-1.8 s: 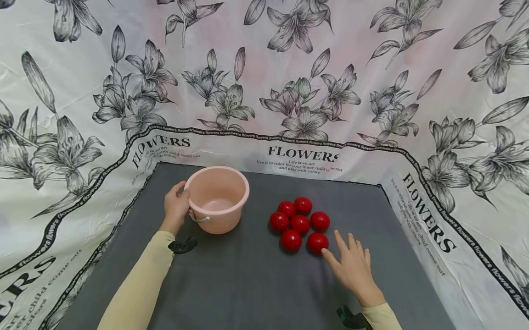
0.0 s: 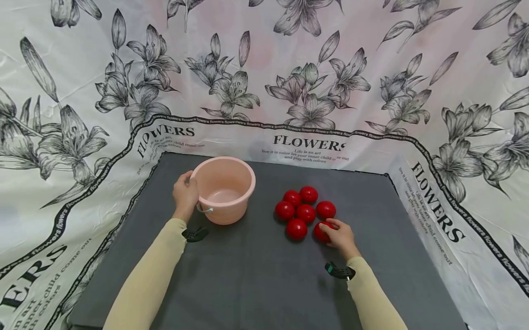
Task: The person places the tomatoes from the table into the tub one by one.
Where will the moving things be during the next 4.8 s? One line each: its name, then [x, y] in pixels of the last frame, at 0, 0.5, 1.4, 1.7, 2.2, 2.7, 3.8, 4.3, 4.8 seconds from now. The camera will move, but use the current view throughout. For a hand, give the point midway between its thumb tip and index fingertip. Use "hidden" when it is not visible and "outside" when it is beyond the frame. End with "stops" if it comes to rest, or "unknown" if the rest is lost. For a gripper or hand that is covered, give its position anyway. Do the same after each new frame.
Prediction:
red tomato: [322, 232] [326, 207] [225, 191] [227, 201] hidden hidden [231, 206] stops
right hand: [326, 222] [331, 196] [225, 189] [229, 202] [227, 210] [225, 202] [334, 196] [328, 203] [329, 204]

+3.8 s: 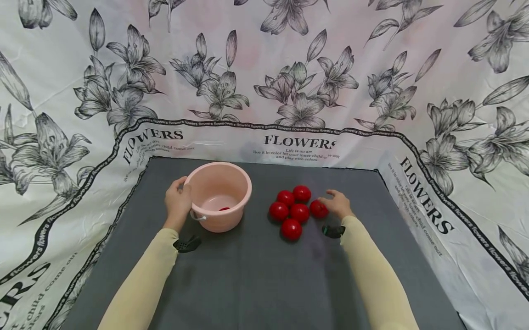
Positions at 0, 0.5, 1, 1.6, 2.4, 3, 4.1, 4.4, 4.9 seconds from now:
red tomato: [319, 209] [317, 209] [318, 210] [305, 168] [214, 196] [212, 205] [219, 204] stops
right hand: [327, 195] [321, 202] [322, 203] [309, 162] [215, 194] [215, 208] [239, 173] [287, 156] [317, 182]

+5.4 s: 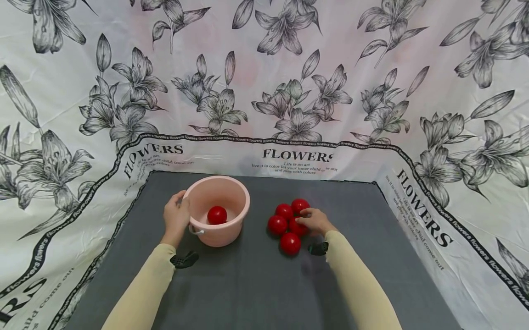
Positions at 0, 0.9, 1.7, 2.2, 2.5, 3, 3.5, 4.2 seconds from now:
red tomato: [298, 225] [307, 222] [254, 178] [223, 203] [217, 213] [214, 215] [216, 213] [220, 212]
right hand: [303, 216] [309, 214] [256, 172] [224, 200] [217, 214] [218, 221] [217, 220] [275, 169]

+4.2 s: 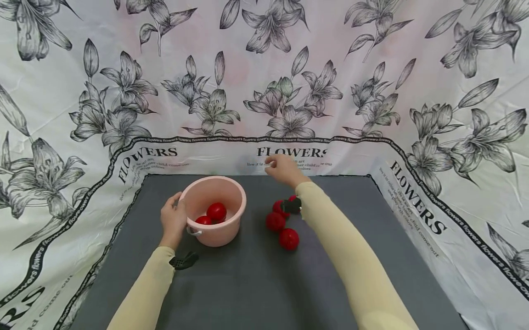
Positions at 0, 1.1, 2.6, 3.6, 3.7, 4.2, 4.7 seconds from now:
red tomato: [288, 239] [288, 239] [287, 240] [276, 184] [264, 182] [215, 204] [211, 216]
right hand: [269, 167] [293, 227] [291, 228] [280, 175] [268, 172] [217, 194] [210, 210]

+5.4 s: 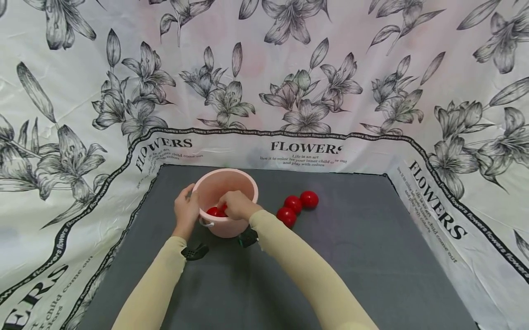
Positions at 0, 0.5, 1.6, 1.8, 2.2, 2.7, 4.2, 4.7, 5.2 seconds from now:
red tomato: [287, 216] [287, 216] [287, 216] [287, 216] [282, 217] [278, 219] [238, 186] [228, 197] [228, 196]
right hand: [226, 210] [230, 197] [300, 201] [296, 207] [288, 210] [283, 212] [239, 179] [228, 191] [229, 190]

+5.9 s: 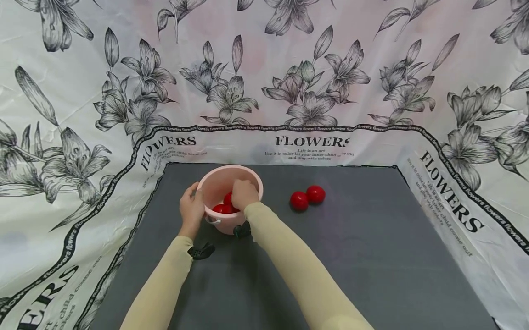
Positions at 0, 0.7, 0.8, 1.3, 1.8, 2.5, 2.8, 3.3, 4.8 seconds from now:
red tomato: [234, 198] [233, 198] [234, 198] [245, 198] stops
red tomato: [315, 194] [315, 194] [315, 194] [315, 194] [315, 194] [313, 193] [313, 193] [317, 194] [258, 167]
right hand: [236, 194] [235, 201] [236, 199] [273, 157] [320, 171] [317, 188] [318, 190] [321, 190] [297, 195]

